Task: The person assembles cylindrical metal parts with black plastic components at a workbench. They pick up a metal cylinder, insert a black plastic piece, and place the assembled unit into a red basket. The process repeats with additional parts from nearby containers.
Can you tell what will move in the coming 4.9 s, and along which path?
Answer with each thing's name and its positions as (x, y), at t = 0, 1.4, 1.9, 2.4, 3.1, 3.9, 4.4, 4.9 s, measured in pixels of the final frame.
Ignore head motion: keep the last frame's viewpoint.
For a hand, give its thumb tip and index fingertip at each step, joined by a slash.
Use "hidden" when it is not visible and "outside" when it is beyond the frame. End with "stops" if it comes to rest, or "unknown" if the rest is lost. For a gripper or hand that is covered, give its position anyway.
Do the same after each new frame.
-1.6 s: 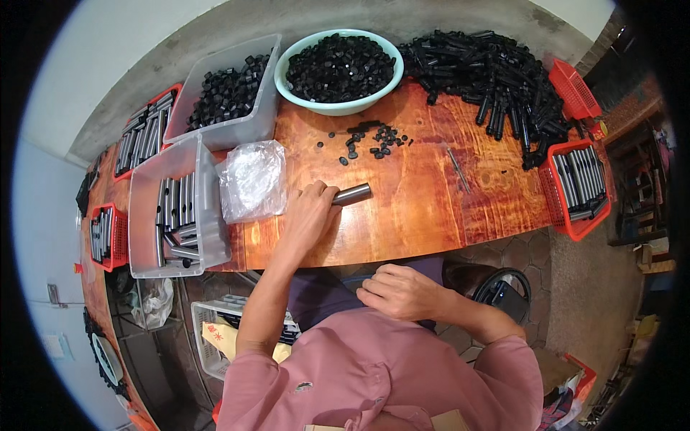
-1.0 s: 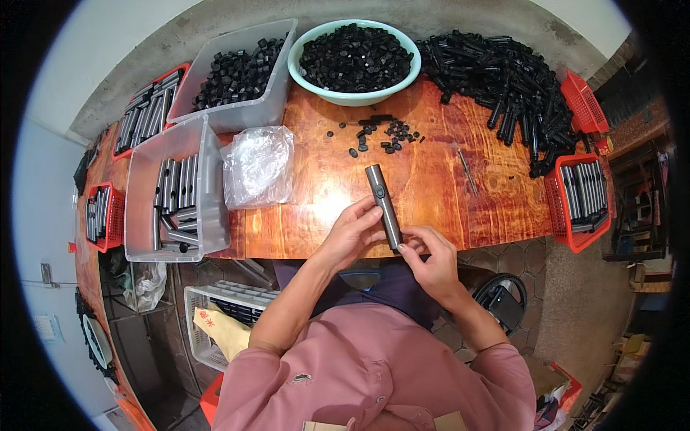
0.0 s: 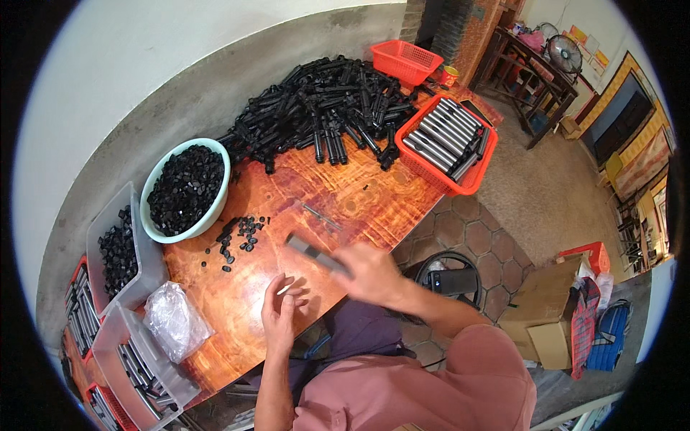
assembled gray metal tube: (318, 255) (470, 146) (474, 143) (477, 148) hidden hidden hidden hidden
left hand: (291, 292)/(284, 275) (293, 303)/(296, 299) (293, 302)/(297, 300) (292, 302)/(295, 300) (279, 304)/(275, 298) (220, 311)/(197, 303) (168, 374)/(154, 361) (178, 388)/(173, 376)
right hand: (337, 274)/(339, 256) (464, 136)/(471, 140) (463, 136)/(471, 137) (315, 251)/(310, 230) (284, 286)/(275, 273) (289, 268)/(281, 256) stops

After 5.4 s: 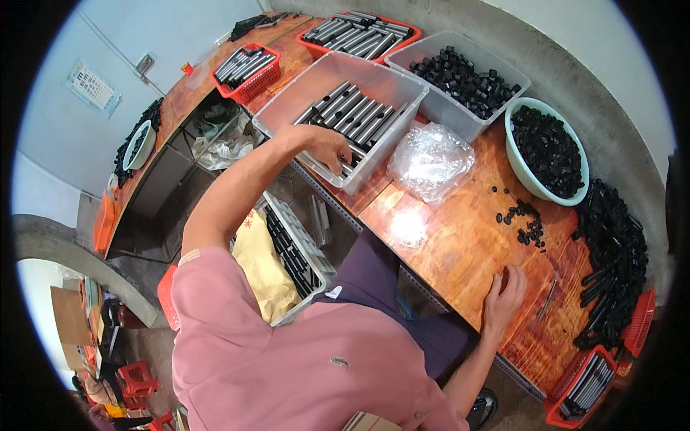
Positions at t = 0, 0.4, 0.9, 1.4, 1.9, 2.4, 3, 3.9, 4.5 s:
gray metal tube with side hole: (343, 165) (334, 116) (465, 222) (459, 238) (464, 242) (469, 244) (470, 248) (488, 270) (477, 270)
left hand: (335, 173)/(346, 165) (329, 126)/(331, 110) (462, 202)/(481, 204) (462, 217)/(479, 224) (466, 222)/(479, 229) (468, 226)/(479, 226) (469, 234)/(481, 229) (476, 260)/(489, 238) (481, 253)/(484, 251)
right hand: (501, 276)/(510, 267) (499, 276)/(507, 268) (497, 277)/(507, 268) (497, 279)/(507, 270) (498, 279)/(508, 270) (498, 278)/(508, 270) (498, 279)/(507, 270) (486, 290)/(499, 279) (464, 302)/(464, 291)

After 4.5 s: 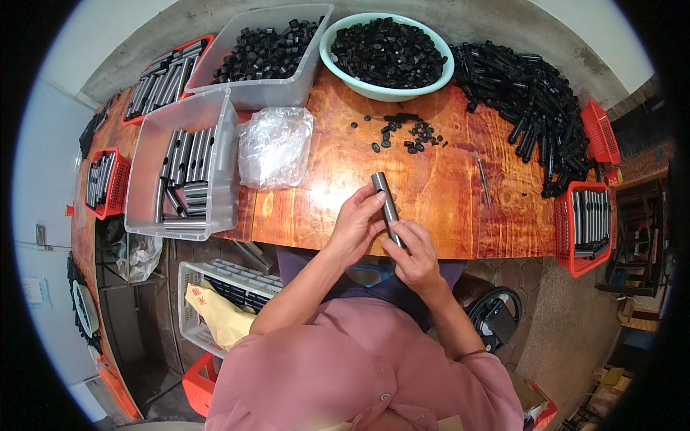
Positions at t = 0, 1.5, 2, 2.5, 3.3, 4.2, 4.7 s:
gray metal tube with side hole: (388, 209) (361, 196) (362, 197) (366, 198) (354, 168) (361, 170) (367, 179)
long black plastic insert: hidden (512, 125) (387, 213) (387, 210) (389, 237) stops
left hand: (381, 193)/(384, 186) (361, 182)/(366, 164) (374, 188)/(371, 165) (378, 192)/(378, 169) (335, 150)/(354, 139) (344, 152)/(361, 138) (352, 159)/(367, 146)
right hand: (398, 245)/(388, 238) (500, 141)/(511, 126) (393, 252)/(399, 223) (390, 241)/(388, 226) (394, 261)/(399, 250) (395, 261)/(402, 252) (393, 258)/(398, 246)

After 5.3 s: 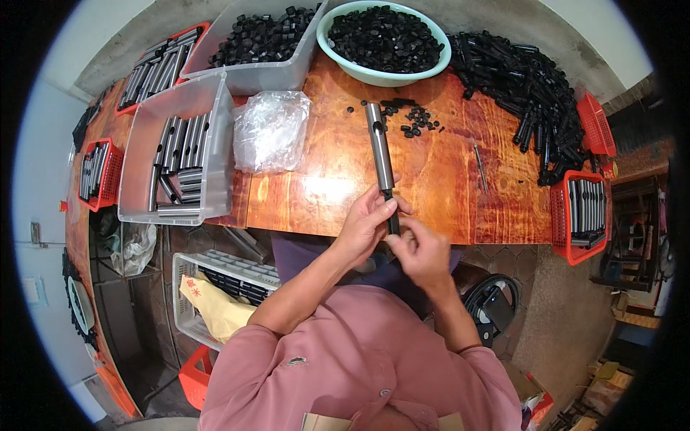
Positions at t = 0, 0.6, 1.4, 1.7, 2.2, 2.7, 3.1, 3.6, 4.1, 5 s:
gray metal tube with side hole: (379, 147) (419, 167) (418, 170) (416, 171) (403, 165) (350, 172) (374, 184) (356, 176) (380, 196) (365, 181)
long black plastic insert: (392, 217) (395, 237) (392, 237) (391, 239) (389, 236) (381, 232) (397, 235) (389, 230) (399, 243) (391, 225)
left hand: (395, 202)/(397, 177) (401, 211)/(411, 210) (399, 210)/(412, 209) (398, 213)/(412, 208) (391, 195)/(405, 200) (314, 131)/(347, 134) (342, 141)/(370, 154) (321, 136)/(349, 145) (351, 152)/(378, 159) (350, 148)/(361, 149)
right hand: (394, 237)/(401, 225) (419, 174)/(408, 171) (418, 176)/(407, 169) (418, 178)/(405, 173) (417, 185)/(403, 175) (380, 247)/(373, 229) (438, 234)/(427, 197) (455, 232)/(440, 202) (446, 217)/(433, 186) (389, 233)/(392, 219)

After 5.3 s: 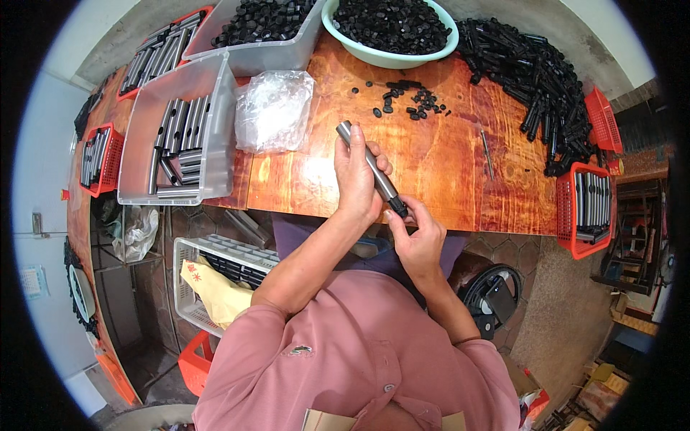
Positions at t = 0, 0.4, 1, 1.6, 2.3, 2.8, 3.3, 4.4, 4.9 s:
gray metal tube with side hole: (367, 162) (364, 159) (384, 174) (387, 181) (388, 176) (389, 184) (396, 162) (376, 132) (405, 139)
long black plastic insert: (398, 206) (396, 200) (407, 224) (409, 228) hidden hidden hidden hidden hidden
left hand: (355, 126)/(361, 137) (354, 125)/(358, 136) (370, 137)/(385, 139) (372, 149)/(390, 148) (375, 149)/(397, 149) (377, 157)/(403, 160) (412, 169)/(408, 152) (395, 123)/(388, 124) (315, 7)/outside
right hand: (388, 212)/(401, 197) (392, 205)/(401, 190) (441, 182)/(418, 168) (448, 177)/(418, 165) (434, 177)/(410, 166) (412, 193)/(413, 184) (417, 190)/(420, 179) (390, 162)/(403, 136) (397, 151)/(406, 140)

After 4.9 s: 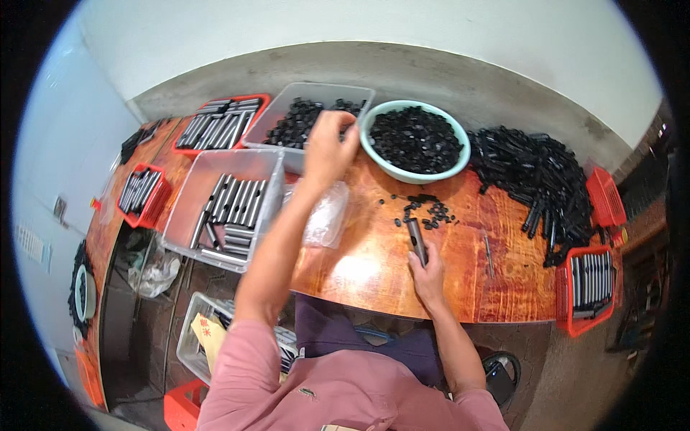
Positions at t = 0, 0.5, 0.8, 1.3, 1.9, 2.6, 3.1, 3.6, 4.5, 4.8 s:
gray metal tube with side hole: (418, 244) (410, 242) (404, 239) (399, 242) (400, 253) (403, 254) (407, 274) (408, 284) (409, 292) (413, 293)
black plastic end cap: hidden hidden hidden (359, 178) (381, 230) (389, 232) (397, 250) (394, 260) (407, 259) (410, 259)
left hand: (356, 128)/(350, 118) (328, 148)/(329, 148) (324, 144)/(327, 140) (359, 184)/(358, 173) (376, 226)/(382, 221) (385, 233)/(392, 225) (387, 243)/(403, 240) (391, 257)/(403, 247) stops
right hand: (411, 254)/(419, 244) (405, 251)/(414, 242) (399, 250)/(408, 239) (395, 253)/(403, 242) (397, 263)/(408, 246) (399, 262)/(409, 246) (402, 285)/(403, 274) (400, 297)/(406, 283) (426, 289)/(396, 291) (426, 290)/(399, 295)

